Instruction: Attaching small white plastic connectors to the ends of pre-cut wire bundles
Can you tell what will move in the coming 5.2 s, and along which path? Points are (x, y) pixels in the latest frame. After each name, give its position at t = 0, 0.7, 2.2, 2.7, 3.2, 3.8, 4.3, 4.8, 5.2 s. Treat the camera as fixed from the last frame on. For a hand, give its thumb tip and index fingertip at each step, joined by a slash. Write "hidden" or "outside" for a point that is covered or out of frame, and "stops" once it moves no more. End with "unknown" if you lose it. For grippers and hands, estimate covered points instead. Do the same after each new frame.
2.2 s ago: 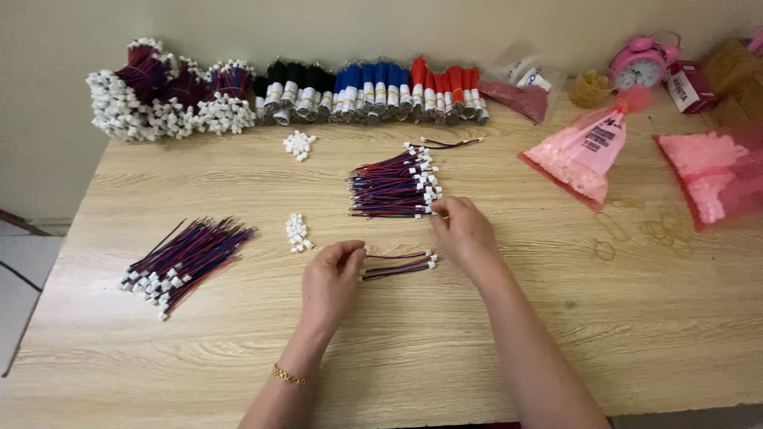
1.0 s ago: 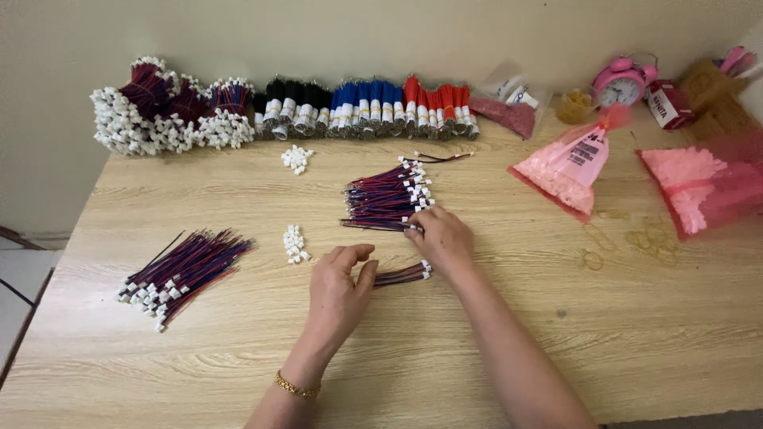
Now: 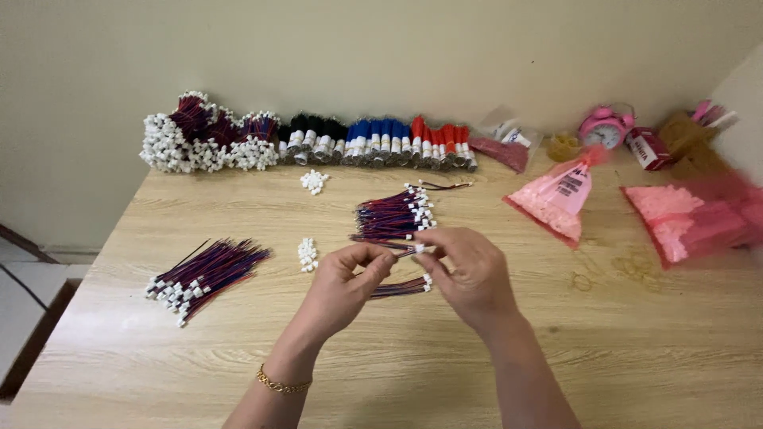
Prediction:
red-blue wire set with white plug: (393, 251) (381, 266) (375, 258) (386, 256) (393, 246) (380, 250) (380, 259) stops
left hand: (390, 258)/(397, 260) (374, 269)/(378, 273) (365, 260)/(369, 258) (364, 259)/(368, 258) (313, 241)/(305, 240) (354, 244)/(356, 246) (356, 253)/(366, 251) stops
right hand: (415, 250)/(413, 236) (386, 266)/(386, 266) (380, 260)/(373, 253) (385, 259)/(384, 260) (391, 254)/(390, 259) (380, 255)/(382, 259) (379, 259)/(382, 264) stops

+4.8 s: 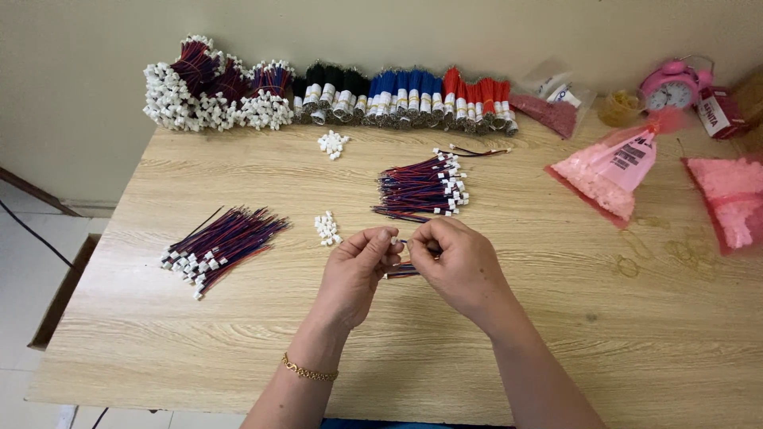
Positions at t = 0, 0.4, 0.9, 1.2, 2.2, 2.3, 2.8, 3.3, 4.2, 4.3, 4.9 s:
left hand: (385, 232)/(394, 231) (385, 232)/(395, 232) (385, 233)/(394, 234) (386, 236)/(395, 235) (390, 237)/(396, 236) (390, 237)/(396, 236) (394, 233)/(400, 233) (396, 230)/(403, 229) (391, 224)/(400, 224) (391, 225)/(400, 224) (401, 231)/(405, 229)

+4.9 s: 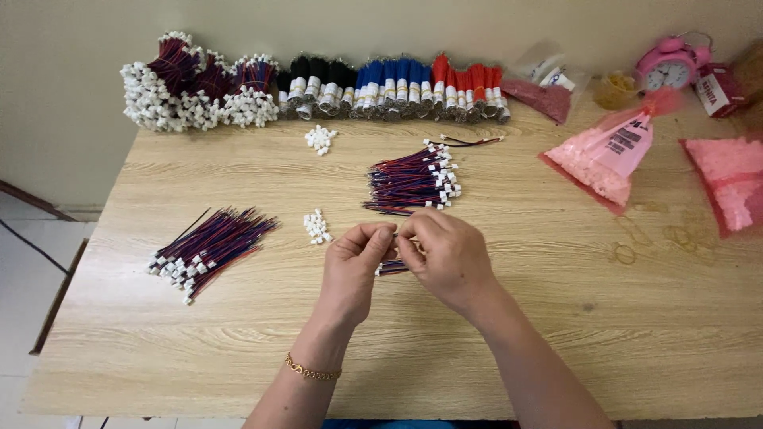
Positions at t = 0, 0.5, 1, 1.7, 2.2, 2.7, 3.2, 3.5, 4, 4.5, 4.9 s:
red-blue wire set with white plug: (403, 236) (415, 253) (419, 257) (419, 257) (419, 257) hidden hidden hidden hidden hidden hidden
red-blue wire set with white plug: hidden (405, 209) (406, 209) (418, 234) (420, 242) (408, 247) (403, 238) (400, 239) (419, 231) (419, 224) (413, 235)
left hand: (389, 227)/(393, 225) (385, 248)/(384, 243) (387, 242)/(388, 230) (417, 238)/(427, 233) (397, 251)/(407, 250) (395, 251)/(400, 253) (390, 240)/(394, 239) (384, 241)/(386, 243) (332, 211)/(327, 207) (323, 215)/(315, 214) (376, 231)/(374, 224)
right hand: (402, 235)/(407, 242) (439, 228)/(443, 215) (443, 230)/(444, 223) (438, 232)/(440, 222) (454, 244)/(455, 234) (412, 249)/(413, 240) (409, 244)/(410, 246) (407, 242)/(398, 233) (417, 228)/(415, 232) (413, 229)/(412, 233) (408, 241)/(408, 244)

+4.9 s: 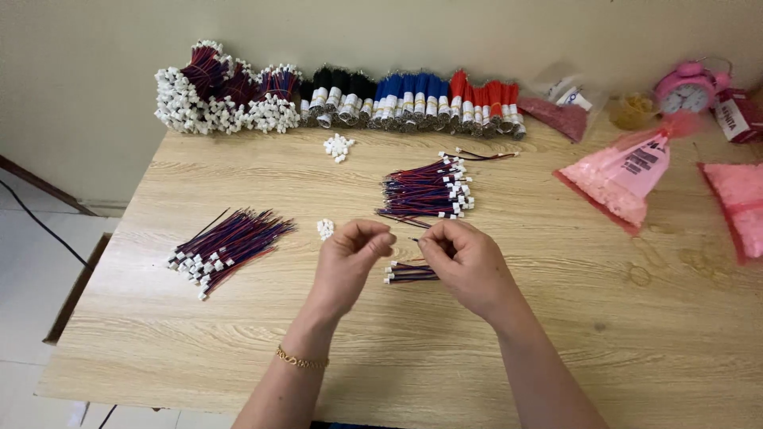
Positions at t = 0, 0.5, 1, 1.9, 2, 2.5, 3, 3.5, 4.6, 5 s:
red-blue wire set with white plug: (428, 242) (419, 254) (423, 257) (422, 257) (422, 259) (423, 251) (423, 253) (418, 246) (426, 260) (430, 262)
small white plastic connector: (391, 237) (400, 248) (405, 252) (411, 256) (412, 258) (410, 247) (412, 251) (402, 243) hidden hidden
left hand: (392, 237)/(389, 230) (396, 252)/(399, 238) (402, 254)/(405, 243) (407, 258)/(411, 249) (410, 260)/(413, 250) (410, 249)/(411, 238) (410, 253)/(414, 246) (399, 242)/(402, 236) (404, 263)/(406, 257) (400, 264)/(400, 252)
right hand: (423, 248)/(423, 251) (420, 256)/(425, 261) (421, 256)/(427, 264) (421, 258)/(428, 262) (420, 261)/(425, 265) (424, 253)/(425, 260) (421, 255)/(424, 260) (417, 255)/(418, 260) (445, 252)/(441, 243) (439, 240)/(444, 229)

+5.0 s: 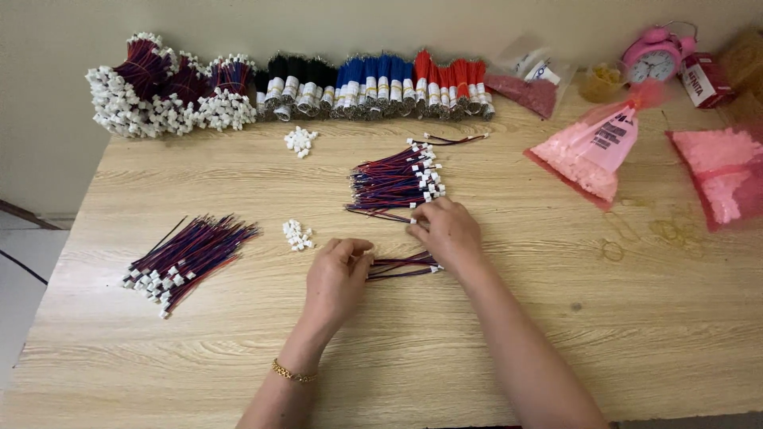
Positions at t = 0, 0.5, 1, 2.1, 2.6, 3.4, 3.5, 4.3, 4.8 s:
red-blue wire set with white plug: (381, 214) (406, 231) (394, 231) (381, 232) (373, 240) (383, 230) (379, 231) (369, 253) (375, 257)
left hand: (371, 261)/(370, 249) (415, 229)/(417, 219) (358, 236)/(364, 242) (377, 234)/(378, 231) (373, 237)/(373, 237) (314, 248)/(311, 244) (312, 245)/(310, 243) (357, 253)/(357, 241) (357, 253)/(362, 245)
right hand: (411, 233)/(415, 220) (417, 234)/(421, 235) (436, 229)/(435, 217) (391, 237)/(390, 241) (383, 240)/(378, 239) (386, 236)/(384, 238) (382, 236)/(379, 241) (370, 256)/(375, 261) (373, 261)/(378, 265)

